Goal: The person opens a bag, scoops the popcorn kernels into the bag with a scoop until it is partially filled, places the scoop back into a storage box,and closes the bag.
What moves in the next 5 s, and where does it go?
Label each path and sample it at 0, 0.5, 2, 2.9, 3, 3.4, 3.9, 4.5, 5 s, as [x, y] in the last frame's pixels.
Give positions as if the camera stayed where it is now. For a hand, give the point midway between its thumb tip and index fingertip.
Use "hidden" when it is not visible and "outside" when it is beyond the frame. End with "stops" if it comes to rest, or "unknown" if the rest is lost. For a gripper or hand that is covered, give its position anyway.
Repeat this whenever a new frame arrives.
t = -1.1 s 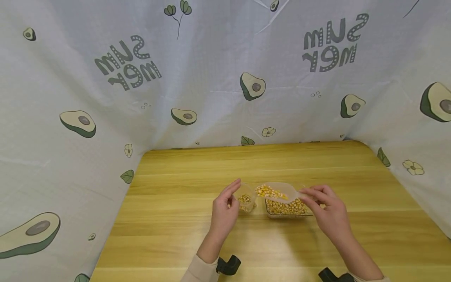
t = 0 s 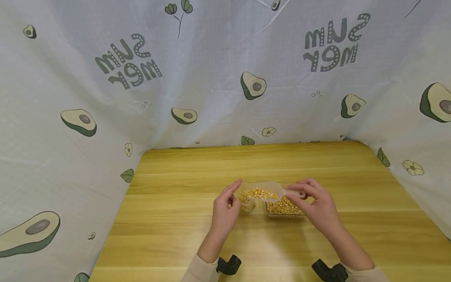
translucent plastic scoop: [268, 192] [270, 192] [272, 194] [273, 197] [274, 197] [279, 197] [289, 196] [300, 200] [305, 200]
right hand: [296, 195] [296, 192] [300, 198] [301, 203] [302, 203] [307, 202] [317, 202] [327, 205] [331, 204]

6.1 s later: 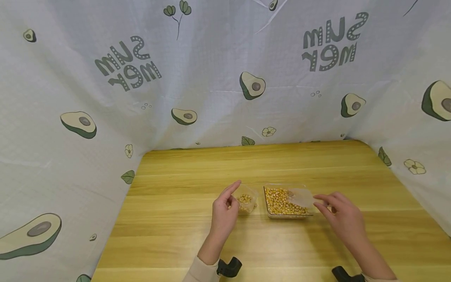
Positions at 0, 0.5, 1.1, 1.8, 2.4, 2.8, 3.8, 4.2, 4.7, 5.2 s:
translucent plastic scoop: [303, 198] [299, 199] [295, 199] [293, 199] [292, 199] [293, 198] [295, 198] [296, 197] [299, 196] [296, 193]
left hand: [247, 191] [246, 191] [246, 192] [245, 192] [246, 192] [246, 192] [247, 191] [253, 188] [256, 187] [252, 188]
right hand: [323, 203] [320, 205] [315, 204] [313, 204] [315, 203] [318, 203] [321, 202] [323, 201] [325, 199] [322, 196]

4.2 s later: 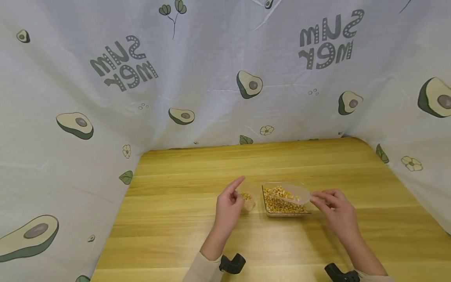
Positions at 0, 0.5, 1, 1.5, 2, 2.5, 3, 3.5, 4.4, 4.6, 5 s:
translucent plastic scoop: [295, 195] [297, 194] [294, 191] [287, 187] [277, 187] [271, 187] [270, 186] [271, 185] stops
right hand: [321, 199] [323, 197] [320, 194] [314, 190] [305, 188] [298, 186] [297, 184] [296, 183] [299, 184] [299, 186] [299, 189]

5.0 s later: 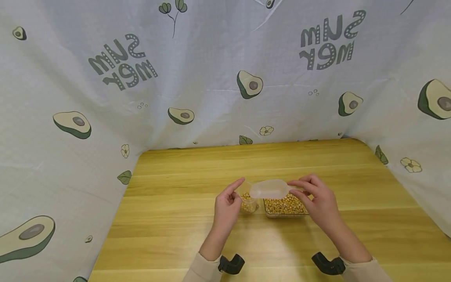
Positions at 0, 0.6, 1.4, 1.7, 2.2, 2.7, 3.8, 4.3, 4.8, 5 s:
translucent plastic scoop: [273, 189] [285, 188] [303, 196] [305, 198] [303, 201] [299, 203] [296, 203] [291, 202] stops
right hand: [300, 190] [314, 189] [331, 198] [332, 200] [328, 200] [321, 203] [323, 202] [318, 201] stops

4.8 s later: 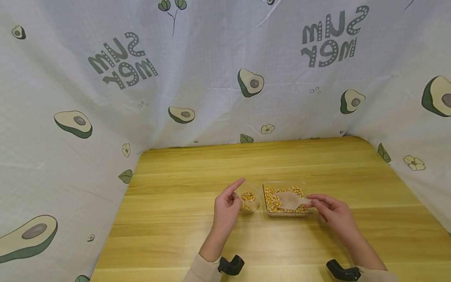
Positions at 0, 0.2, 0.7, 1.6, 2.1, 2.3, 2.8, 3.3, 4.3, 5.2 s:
translucent plastic scoop: [291, 201] [291, 201] [291, 199] [298, 196] [298, 193] [297, 191] [290, 188] [282, 188] [275, 186] [274, 187]
right hand: [319, 201] [319, 201] [321, 201] [331, 199] [332, 196] [332, 193] [327, 188] [318, 186] [312, 178] [311, 182]

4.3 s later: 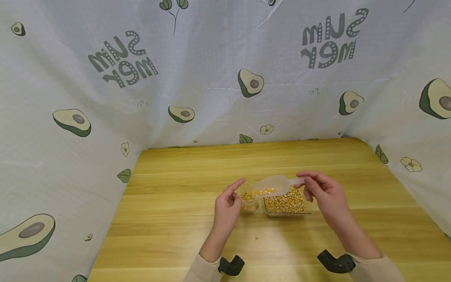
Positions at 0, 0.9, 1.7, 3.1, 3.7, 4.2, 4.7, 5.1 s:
translucent plastic scoop: [275, 186] [274, 187] [280, 186] [300, 194] [299, 196] [297, 196] [292, 196] [286, 197]
right hand: [311, 178] [310, 182] [317, 183] [333, 192] [329, 195] [326, 195] [321, 200] [315, 202]

